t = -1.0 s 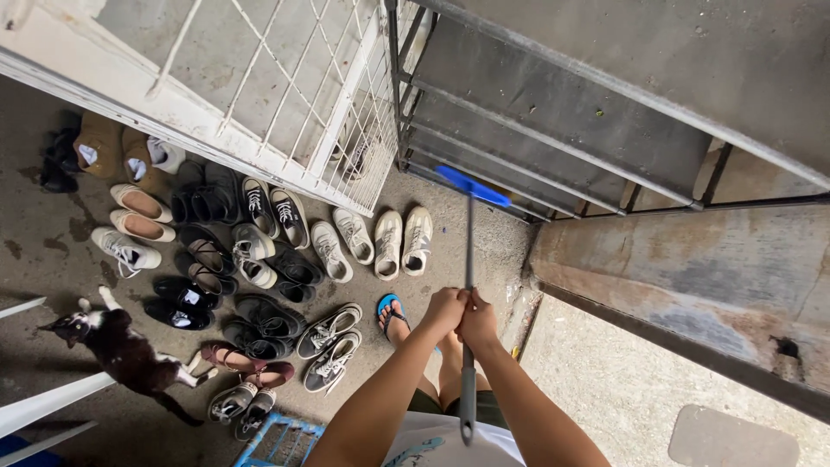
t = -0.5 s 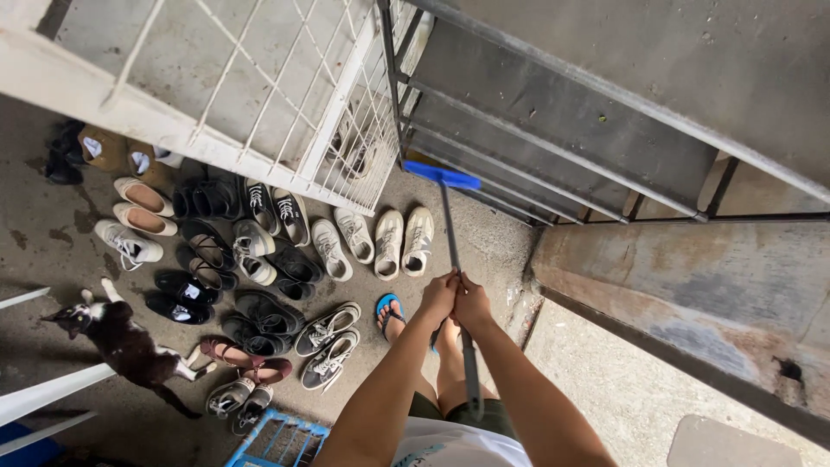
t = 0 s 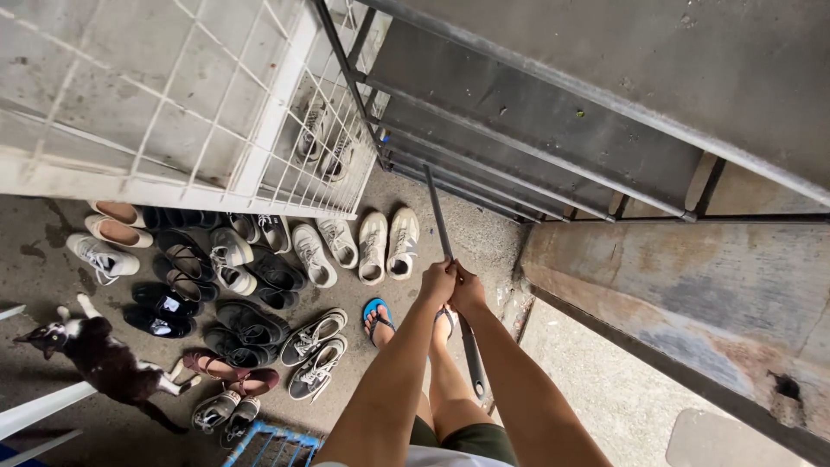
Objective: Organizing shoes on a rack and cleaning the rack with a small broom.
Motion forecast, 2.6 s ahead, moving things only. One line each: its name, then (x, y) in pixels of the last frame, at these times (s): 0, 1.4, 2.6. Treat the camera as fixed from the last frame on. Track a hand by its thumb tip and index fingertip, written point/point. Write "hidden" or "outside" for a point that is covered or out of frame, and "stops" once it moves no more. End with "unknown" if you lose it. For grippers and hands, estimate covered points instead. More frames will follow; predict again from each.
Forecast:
small blue broom with gray handle: (445, 241) (498, 280) (496, 289)
left hand: (455, 263)/(451, 256) (503, 293)/(503, 299) (505, 313)/(499, 318)
right hand: (449, 270)/(448, 259) (494, 304)/(486, 304) (495, 316)/(488, 312)

